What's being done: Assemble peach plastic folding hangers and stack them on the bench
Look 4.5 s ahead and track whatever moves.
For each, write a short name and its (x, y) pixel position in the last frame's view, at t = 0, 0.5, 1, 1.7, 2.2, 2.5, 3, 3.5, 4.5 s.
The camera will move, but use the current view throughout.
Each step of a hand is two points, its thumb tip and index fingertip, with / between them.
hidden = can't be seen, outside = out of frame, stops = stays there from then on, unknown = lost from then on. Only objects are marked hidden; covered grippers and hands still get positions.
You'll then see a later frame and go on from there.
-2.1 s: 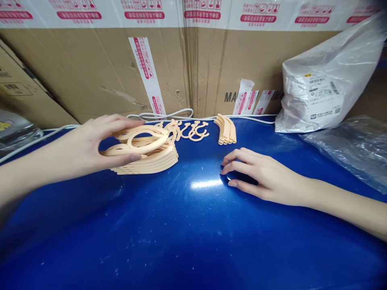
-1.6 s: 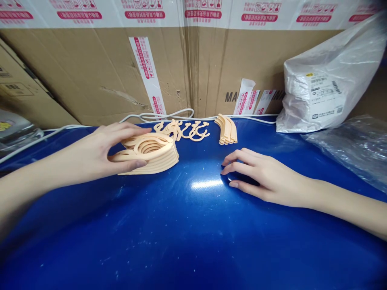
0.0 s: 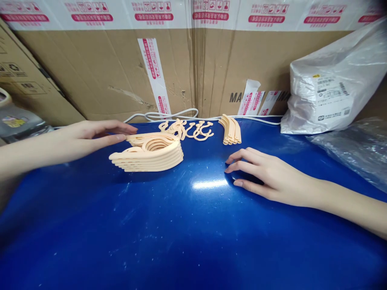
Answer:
left hand: (128, 135)/(133, 133) (129, 141)/(129, 136) (132, 140)/(130, 137) (129, 136)/(127, 134) (198, 172)/(210, 153) (223, 182)/(220, 159) (217, 182)/(217, 160) (214, 182)/(215, 160) (214, 182)/(215, 161)
right hand: (238, 184)/(229, 177) (238, 184)/(229, 176) (239, 184)/(229, 177) (239, 183)/(229, 176) (240, 181)/(231, 175) (240, 179)/(231, 172) (241, 143)/(239, 142) (223, 119)/(236, 112) (233, 121)/(235, 118)

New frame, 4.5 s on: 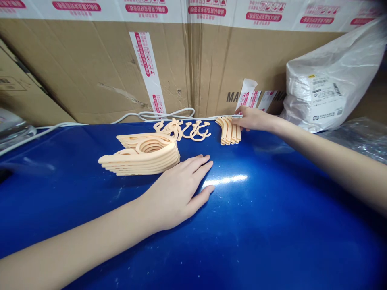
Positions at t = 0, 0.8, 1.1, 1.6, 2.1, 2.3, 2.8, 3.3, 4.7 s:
curved peach hanger arm: hidden hidden (229, 174) (228, 185) (231, 186) (231, 188) (225, 184) (224, 184) (223, 186)
curved peach hanger arm: hidden hidden (229, 180) (229, 191) (233, 193) (235, 195) (229, 192) stops
peach plastic hanger hook: hidden hidden hidden hidden hidden hidden hidden (196, 136) (203, 172)
left hand: (214, 187)/(214, 164) (215, 187)/(215, 162) (215, 183)/(209, 162) (218, 193)/(208, 189) (216, 194)/(212, 188) (212, 194)/(208, 189) (207, 191)/(203, 188) (216, 196)/(203, 187) (162, 108)/(152, 117)

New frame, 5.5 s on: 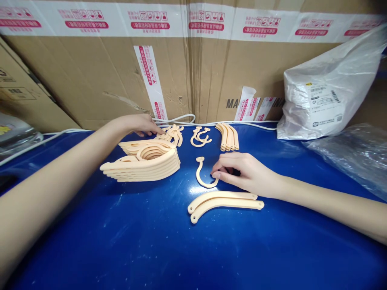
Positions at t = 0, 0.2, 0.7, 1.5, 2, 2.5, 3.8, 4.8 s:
wavy peach hanger connector piece: hidden (160, 136) (155, 134) (155, 133) (146, 122) (216, 139) (231, 177) (235, 171)
left hand: (168, 136)/(159, 134) (169, 134)/(159, 134) (166, 142)/(155, 142) (164, 141)/(157, 143) (163, 123)/(146, 125) (222, 144)/(202, 144) (220, 195)/(219, 183) (222, 198)/(217, 178)
right hand: (214, 175)/(215, 178) (215, 175)/(215, 177) (216, 175)/(216, 176) (216, 175)/(215, 177) (216, 175)/(215, 177) (241, 130)/(229, 111) (239, 164)/(235, 163) (244, 164)/(235, 161)

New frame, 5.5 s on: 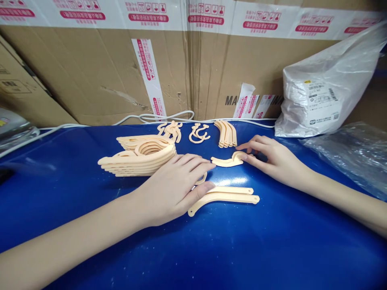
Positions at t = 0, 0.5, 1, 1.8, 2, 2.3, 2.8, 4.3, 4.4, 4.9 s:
curved peach hanger arm: (219, 189) (219, 189) (219, 189) (219, 189) (219, 189) (219, 189) (220, 191) (184, 184) (184, 185) (187, 189)
peach plastic hanger hook: (196, 177) (195, 177) (200, 173) (217, 171) (225, 158) (231, 150) (230, 147) (228, 152) stops
left hand: (213, 183)/(216, 170) (193, 178)/(195, 181) (197, 173)/(195, 176) (199, 172)/(205, 174) (197, 172)/(201, 171) (216, 214)/(216, 203) (218, 211)/(211, 206) (212, 187)/(198, 200) (215, 191)/(196, 202) (205, 191)/(198, 202)
right hand: (241, 157)/(237, 153) (250, 150)/(245, 149) (247, 155)/(240, 156) (215, 175)/(221, 182) (221, 168)/(230, 177) (224, 162)/(232, 171) (227, 154)/(226, 163) (225, 168)/(221, 155) stops

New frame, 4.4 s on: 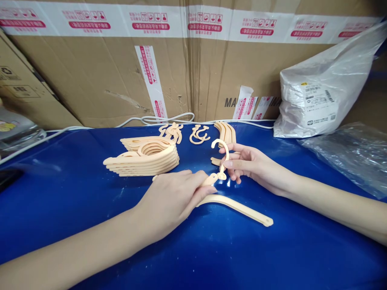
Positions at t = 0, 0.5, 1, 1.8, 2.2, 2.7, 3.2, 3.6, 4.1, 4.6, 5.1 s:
curved peach hanger arm: (184, 182) (187, 185) (190, 186) (191, 184) (190, 184) (190, 184) (188, 185) (187, 186) (182, 190) (184, 202) (177, 201)
curved peach hanger arm: (236, 205) (236, 205) (236, 205) (236, 205) (236, 205) (236, 205) (236, 205) (236, 205) (236, 205) (234, 203) (234, 185)
peach plastic hanger hook: (226, 151) (227, 150) (227, 151) (228, 152) (228, 153) (228, 154) (228, 154) (227, 155) (229, 154) (211, 153) (205, 153)
left hand: (213, 186)/(196, 197) (204, 187)/(197, 197) (208, 189)/(211, 192) (209, 186)/(213, 182) (208, 187)/(213, 182) (209, 189)/(212, 183) (206, 189)/(210, 184) (202, 188)/(210, 183) (208, 186)/(214, 181) (210, 178)/(206, 185) (207, 170)/(207, 177)
right hand: (223, 165)/(219, 153) (223, 163)/(221, 153) (224, 165)/(221, 154) (223, 164)/(223, 154) (222, 164)/(223, 154) (222, 164)/(223, 152) (221, 164)/(218, 148) (221, 166)/(214, 149) (220, 170)/(215, 156) (219, 205)/(220, 199) (229, 182)/(215, 184)

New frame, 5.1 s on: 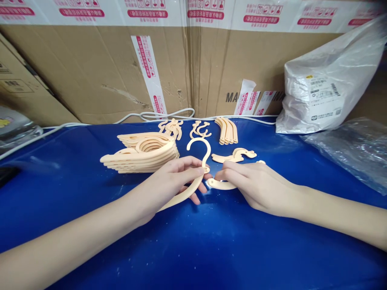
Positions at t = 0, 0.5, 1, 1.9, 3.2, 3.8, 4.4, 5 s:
curved peach hanger arm: (177, 200) (177, 203) (178, 208) (180, 202) (176, 191) (183, 191) (242, 187) (260, 180)
curved peach hanger arm: (237, 182) (244, 171) (246, 174) (246, 180) (237, 159) (233, 160) (245, 146) (256, 148)
peach plastic hanger hook: (206, 149) (211, 156) (214, 157) (216, 154) (225, 159) (226, 155) (240, 151) (253, 149)
wavy peach hanger connector piece: (234, 156) (234, 156) (234, 156) (234, 156) (234, 156) (234, 156) (234, 156) (228, 161)
left hand: (208, 167)/(208, 174) (213, 171)/(213, 180) (217, 176)/(215, 183) (217, 178)/(213, 188) (219, 184)/(207, 194) (222, 197)/(216, 192) (231, 186)/(224, 186) (230, 212)/(226, 169)
right hand: (231, 179)/(217, 181) (222, 183)/(219, 177) (222, 188)/(222, 182) (222, 190)/(225, 189) (237, 165)/(233, 155) (231, 161)/(224, 159) (253, 152)/(247, 154) (261, 146)/(252, 148)

